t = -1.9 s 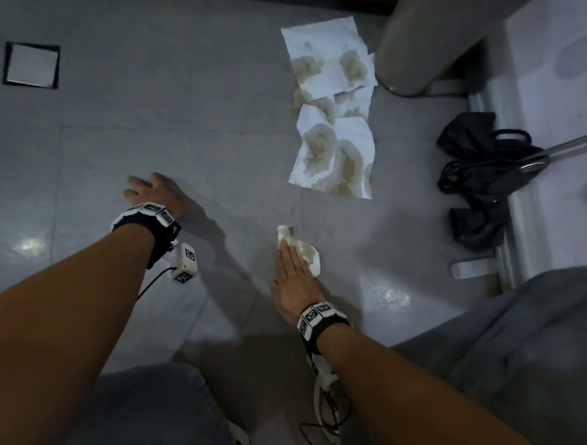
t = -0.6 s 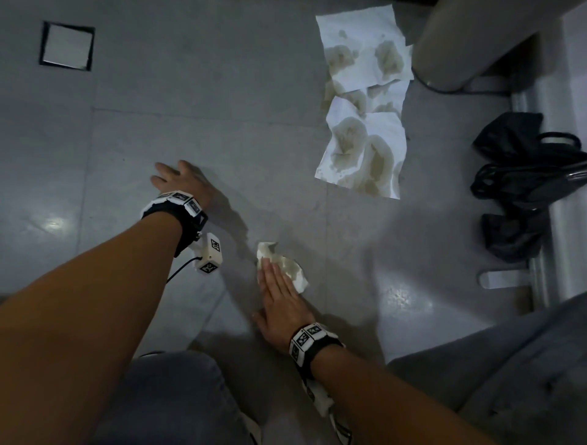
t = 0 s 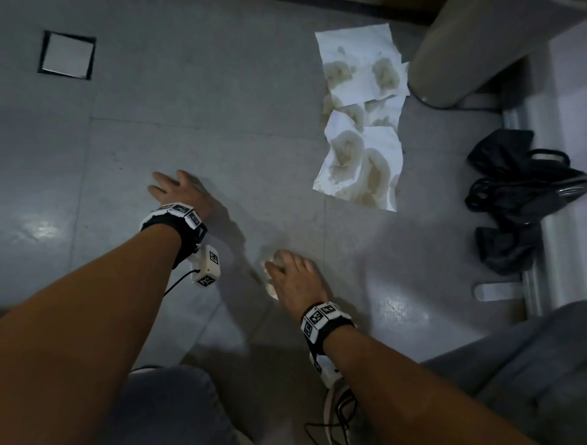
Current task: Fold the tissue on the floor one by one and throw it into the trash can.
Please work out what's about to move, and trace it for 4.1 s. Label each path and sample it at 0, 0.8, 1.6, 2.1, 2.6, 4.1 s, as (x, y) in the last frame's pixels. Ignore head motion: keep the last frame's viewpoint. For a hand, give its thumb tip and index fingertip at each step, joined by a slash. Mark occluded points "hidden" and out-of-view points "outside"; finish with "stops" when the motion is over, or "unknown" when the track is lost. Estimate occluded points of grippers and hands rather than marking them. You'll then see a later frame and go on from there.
stained white paper tissue: (271, 281) (324, 177) outside hidden hidden hidden
stained white paper tissue: (360, 163) (360, 163) (360, 163) (360, 163) (350, 163) (350, 148)
left hand: (197, 195)/(182, 183) (279, 205)/(265, 159) (325, 210)/(292, 158) (322, 209)/(293, 159) (310, 219)/(293, 165) (274, 221)/(283, 169)
right hand: (275, 292)/(269, 269) (333, 171)/(330, 169) outside outside (351, 119)/(351, 103) (356, 159)/(346, 141)

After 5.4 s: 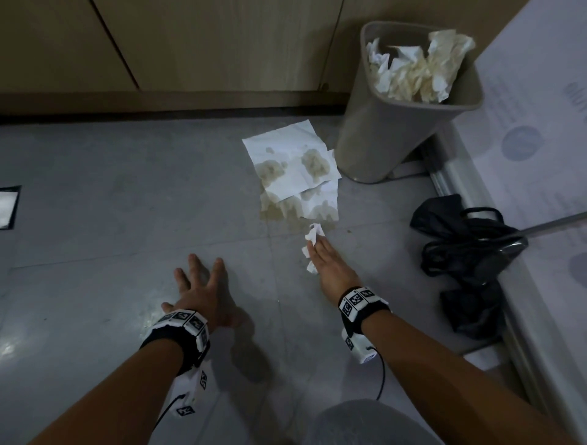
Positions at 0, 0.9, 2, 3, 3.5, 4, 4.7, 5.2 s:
stained white paper tissue: (313, 245) (345, 231) (326, 260) (318, 261) (352, 255) (332, 237) (308, 251) (371, 71)
right hand: (330, 267)/(310, 238) (333, 252)/(339, 229) (299, 305)/(313, 269) (298, 309)/(314, 273) (325, 289)/(344, 263) (302, 272)/(323, 245) (319, 272)/(299, 257) (386, 72)/(376, 61)

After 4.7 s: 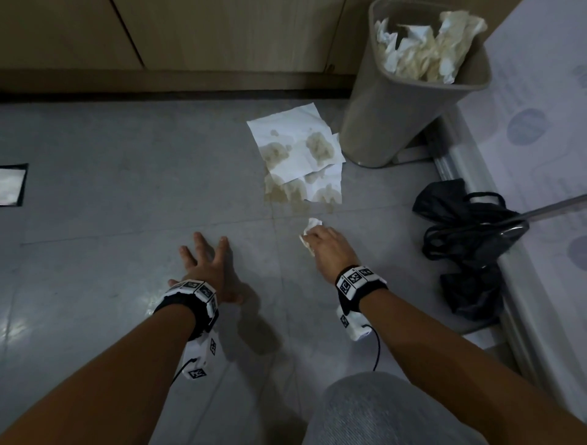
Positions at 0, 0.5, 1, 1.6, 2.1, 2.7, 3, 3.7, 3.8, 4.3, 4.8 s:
stained white paper tissue: (311, 233) (380, 45) hidden hidden hidden hidden hidden hidden hidden hidden hidden
overlapping stained white tissues: (297, 153) (297, 153) (297, 153) (294, 147) (295, 148) (293, 160) (283, 156) (292, 163) (293, 161) (267, 198) (314, 192)
left hand: (245, 303)/(224, 239) (251, 297)/(224, 241) (252, 294)/(226, 237) (243, 298)/(227, 241) stops
right hand: (321, 253)/(302, 238) (394, 47)/(384, 35) (380, 21)/(393, 21) (301, 154)/(314, 146) (301, 173)/(304, 168) (321, 157)/(321, 150) (292, 157)/(290, 144) (290, 186)/(279, 161) (283, 186)/(282, 164) (251, 243)/(258, 209) (290, 230)/(301, 200)

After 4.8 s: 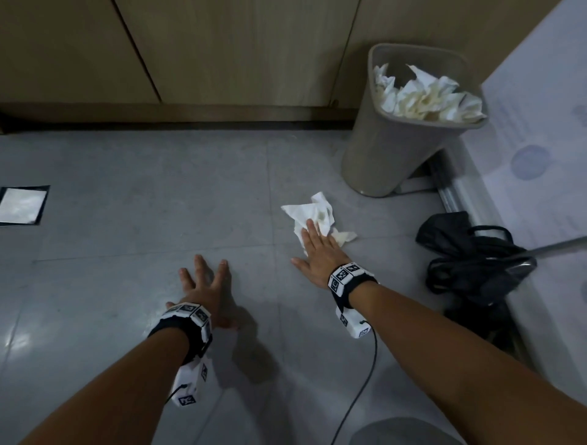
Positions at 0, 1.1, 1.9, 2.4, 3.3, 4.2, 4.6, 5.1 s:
overlapping stained white tissues: (316, 220) (320, 210) (323, 150) (335, 128) (273, 131) (221, 135) (189, 146) (164, 146)
left hand: (240, 328)/(224, 262) (266, 257)/(241, 208) (270, 253)/(243, 206) (271, 250)/(245, 204) (91, 296)/(48, 264) (125, 297)/(51, 292) (123, 335)/(80, 326) (122, 309)/(53, 297)
right hand: (290, 257)/(303, 228) (304, 236)/(312, 218) (299, 167)/(321, 158) (306, 142)/(333, 139) (250, 156)/(274, 143) (198, 167)/(222, 151) (164, 179)/(191, 161) (130, 181)/(161, 163)

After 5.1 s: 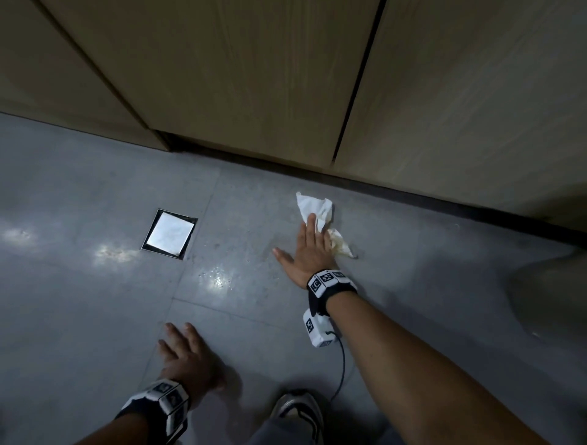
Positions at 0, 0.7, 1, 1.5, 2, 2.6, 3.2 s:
overlapping stained white tissues: (319, 218) (274, 246) (280, 249) (274, 250) (255, 247) (241, 259) (262, 274)
left hand: (230, 365)/(177, 332) (227, 372)/(178, 328) (228, 371)/(176, 329) (229, 371)/(176, 329) (229, 375)/(179, 328) (225, 379)/(180, 329) (226, 380)/(183, 326)
right hand: (275, 248)/(303, 223) (243, 285)/(256, 253) (269, 282)/(263, 249) (280, 278)/(264, 253) (257, 273)/(240, 248) (242, 286)/(233, 266) (263, 306)/(250, 286)

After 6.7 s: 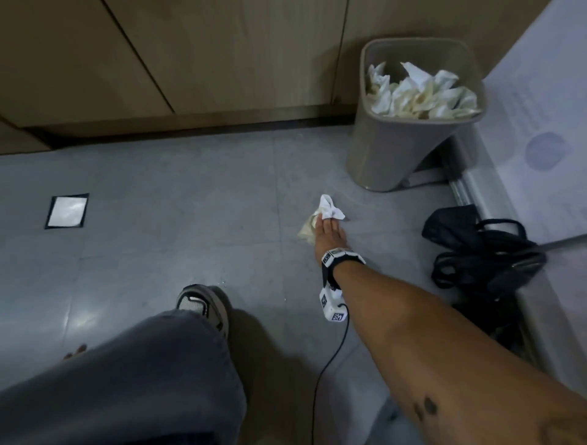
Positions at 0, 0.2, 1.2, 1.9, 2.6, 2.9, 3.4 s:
overlapping stained white tissues: hidden (323, 217) (306, 262) (282, 307) (220, 276) (217, 270) (252, 266)

